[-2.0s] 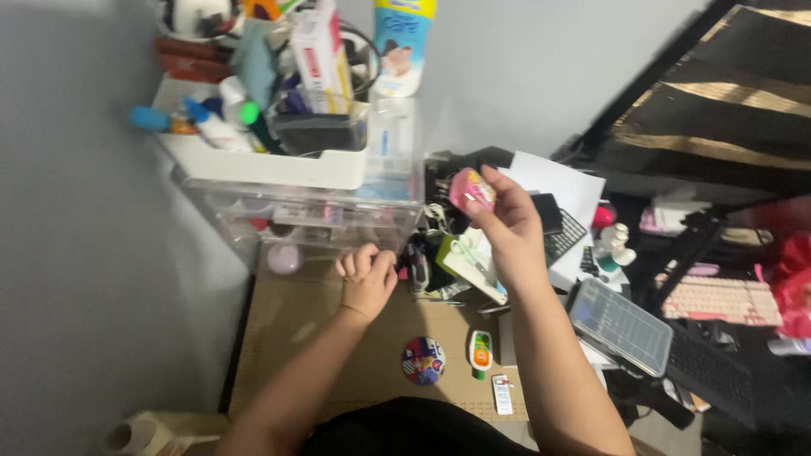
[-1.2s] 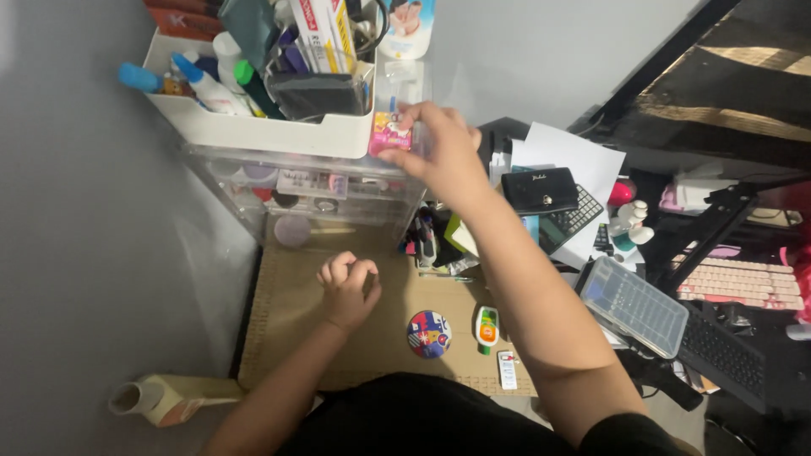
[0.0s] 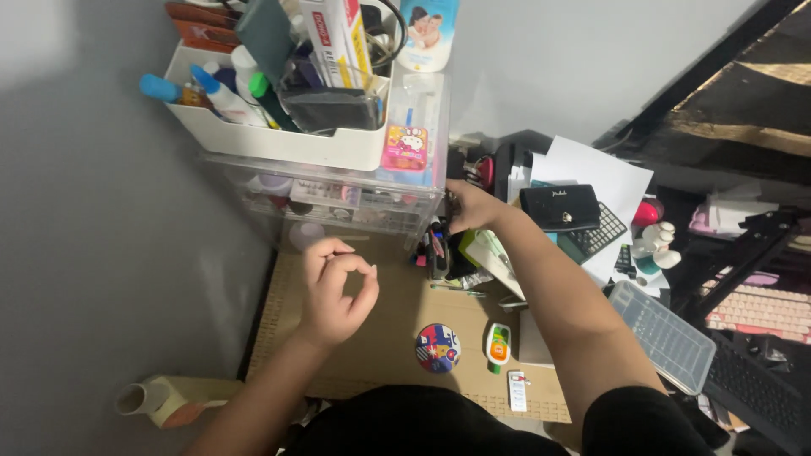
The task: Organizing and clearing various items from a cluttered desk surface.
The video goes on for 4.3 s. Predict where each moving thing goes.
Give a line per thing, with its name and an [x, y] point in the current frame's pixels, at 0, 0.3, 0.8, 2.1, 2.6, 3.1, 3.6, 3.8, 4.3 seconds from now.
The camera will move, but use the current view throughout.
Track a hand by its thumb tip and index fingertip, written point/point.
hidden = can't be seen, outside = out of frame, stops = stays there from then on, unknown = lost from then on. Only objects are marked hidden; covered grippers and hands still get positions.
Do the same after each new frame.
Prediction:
black perfume bottle with silver cap: hidden hidden [455, 162] [494, 168] [435, 309] [348, 293] [341, 294] stops
black wallet: [559, 208] [559, 208] [559, 208] [559, 208] [559, 208] [559, 208] [560, 217] [555, 216] [550, 264]
left hand: [373, 274]/[365, 270] [375, 270]/[368, 265] [351, 300]/[342, 292] [377, 287]/[370, 281] [421, 336]/[429, 287] [348, 301]/[338, 287] [351, 304]/[325, 277] [356, 310]/[313, 283] [373, 297]/[360, 287]
right hand: [452, 230]/[429, 186] [449, 231]/[433, 186] [472, 176]/[470, 154] [487, 193]/[505, 174] [450, 336]/[439, 293] [493, 301]/[486, 278] [567, 229]/[556, 190] [565, 242]/[549, 194] [545, 285]/[560, 239]

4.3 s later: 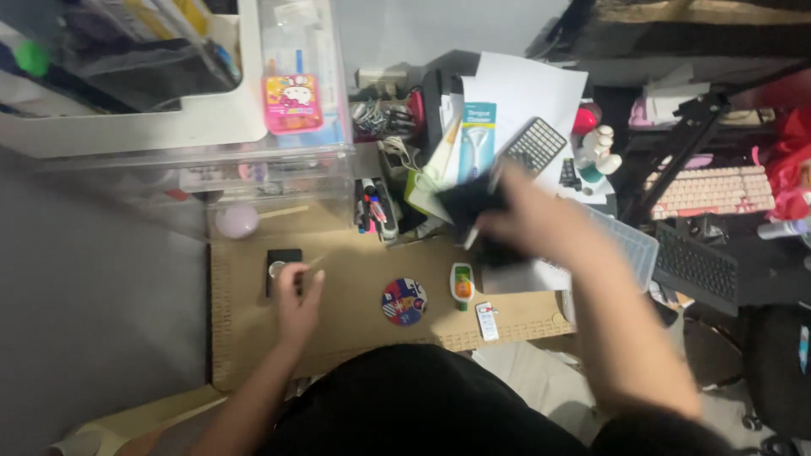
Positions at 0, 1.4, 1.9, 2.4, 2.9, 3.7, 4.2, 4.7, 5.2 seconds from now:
black wallet: [475, 206] [436, 317] stops
blue tongue cleaner package: [476, 142] [477, 182] [453, 311] [469, 312] [447, 284] [457, 291] stops
white spiral notebook: [440, 171] [479, 178] [536, 238] [446, 350] [331, 334] [451, 318] stops
light green scissors: hidden [435, 180] [434, 214] [389, 273] [298, 301] [307, 307] [307, 307] hidden hidden
white paper sheets: [527, 108] [527, 108] [527, 108] [527, 108] [527, 108] [527, 108] [496, 138] [528, 93] [548, 48]
left hand: [319, 277]/[303, 269] [436, 186]/[433, 183] [428, 222]/[411, 223] [371, 276]/[346, 247] [295, 308]/[281, 291] [426, 234]/[422, 222] [450, 122]/[421, 112] [478, 70]/[464, 73] [512, 61]/[497, 2]
right hand: [482, 227]/[490, 175] [489, 254]/[484, 253] [497, 342]/[495, 344] [494, 327]/[494, 327] [457, 332]/[458, 325] [546, 177]/[520, 159] [577, 173]/[569, 147] [573, 133]/[578, 103] [566, 73]/[572, 42]

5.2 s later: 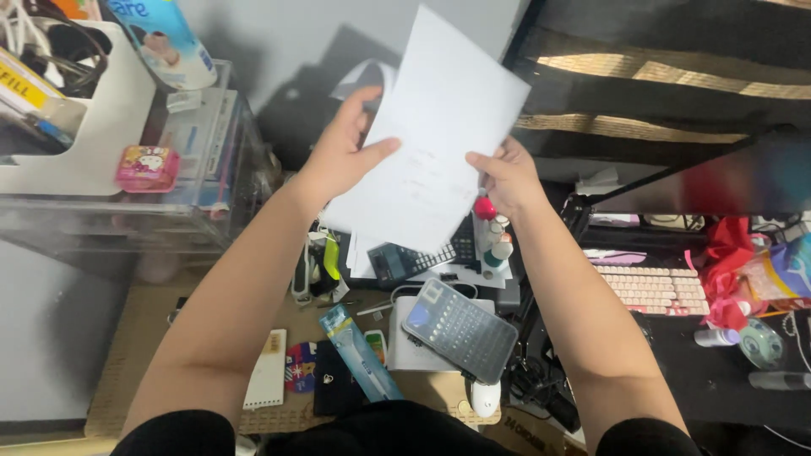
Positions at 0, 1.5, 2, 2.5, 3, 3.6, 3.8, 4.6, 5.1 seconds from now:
white paper sheets: [424, 137] [411, 139] [403, 151] [407, 166] [398, 162] [343, 123] [333, 132] [331, 154] [327, 184]
gray calculator with white keys: [411, 258] [411, 258] [411, 258] [411, 258] [411, 258] [413, 266] [414, 266] [441, 217] hidden
left hand: [397, 144]/[386, 95] [364, 155]/[368, 141] [356, 147]/[357, 135] [379, 154]/[358, 134] [368, 166]/[362, 153] [305, 165]/[295, 151] [303, 170]/[295, 151] [301, 193]/[297, 181] [303, 221]/[303, 205]
right hand: [471, 158]/[488, 132] [449, 166]/[448, 155] [438, 174]/[437, 163] [433, 171]/[432, 163] [427, 171]/[431, 161] [447, 277]/[417, 229] [454, 282]/[419, 236] [465, 246]/[460, 197] [414, 257]/[387, 212]

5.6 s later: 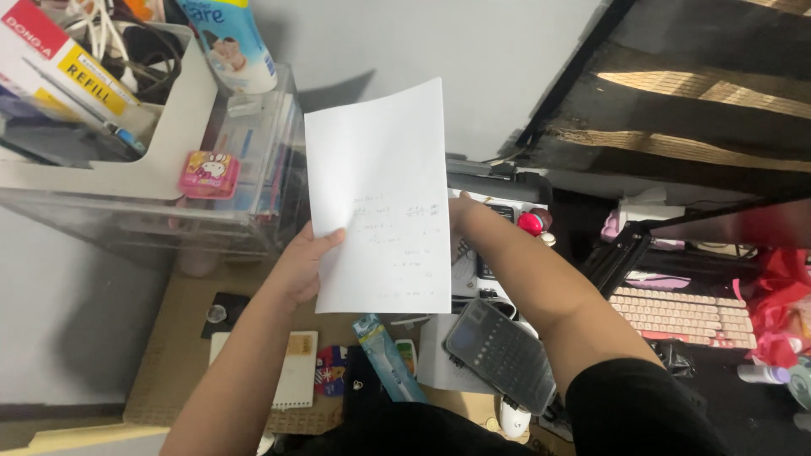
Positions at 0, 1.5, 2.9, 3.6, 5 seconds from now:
white paper sheets: [380, 203] [403, 228] [413, 228] stops
gray calculator with white keys: hidden [511, 218] [438, 229] stops
clear plastic tool case: [501, 355] [501, 355] [501, 355] [511, 347] [202, 368]
left hand: [341, 232]/[344, 220] [370, 234]/[364, 220] [383, 236]/[377, 222] [449, 353]/[453, 274] [150, 396]/[145, 370]
right hand: [398, 234]/[395, 204] [498, 208]/[500, 205] [461, 224]/[477, 200] [513, 408]/[530, 314] [410, 378]/[393, 314]

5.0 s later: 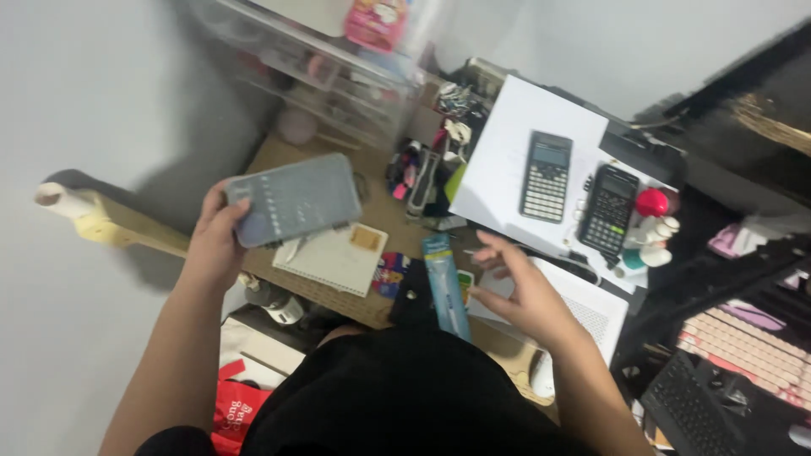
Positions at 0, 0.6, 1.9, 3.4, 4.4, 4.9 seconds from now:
clear plastic tool case: [295, 199] [271, 184] [334, 214] [322, 218] [335, 214] [317, 211]
bunch of small packets and tubes: hidden hidden [429, 195] [452, 177] [421, 255] [399, 248]
left hand: [242, 203]/[242, 181] [243, 195]/[222, 199] [297, 208]/[296, 198] [288, 208]/[286, 198] [303, 210]/[301, 198] [280, 205]/[279, 195]
right hand: [472, 294]/[481, 231] [399, 286]/[404, 253] [440, 237]/[455, 221] [453, 203]/[461, 212] [430, 319]/[479, 311] [427, 215]/[441, 192]

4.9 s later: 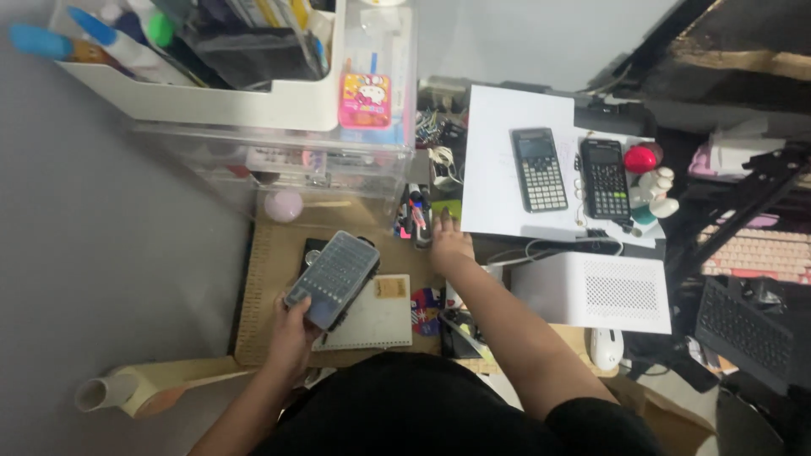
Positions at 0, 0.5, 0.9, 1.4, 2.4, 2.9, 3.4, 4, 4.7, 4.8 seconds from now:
clear plastic tool case: [332, 280] [327, 285] [321, 290] [325, 278] [370, 276] [338, 304] [373, 283] [428, 258] [369, 283] [354, 288]
neon yellow sticky note pad: [447, 209] [443, 215] [440, 218] [438, 222] [627, 300] [604, 293] stops
gray and black stapler: [422, 222] [422, 222] [422, 222] [422, 222] [422, 222] [420, 230] [463, 294] [490, 338] [435, 297] [415, 291]
left hand: [305, 299]/[297, 287] [300, 305]/[291, 292] [293, 311]/[287, 296] [296, 298]/[293, 286] [342, 292]/[335, 276] [311, 320]/[307, 308] [351, 301]/[360, 290] [415, 272]/[428, 273] [339, 303]/[354, 296] [323, 308]/[339, 300]
right hand: [437, 240]/[440, 213] [438, 239]/[438, 203] [443, 226]/[439, 209] [446, 242]/[440, 227] [563, 311]/[582, 275] [400, 247]/[438, 229] [478, 304]/[486, 308] [507, 360]/[498, 351] [446, 318]/[457, 291] [417, 313]/[423, 289]

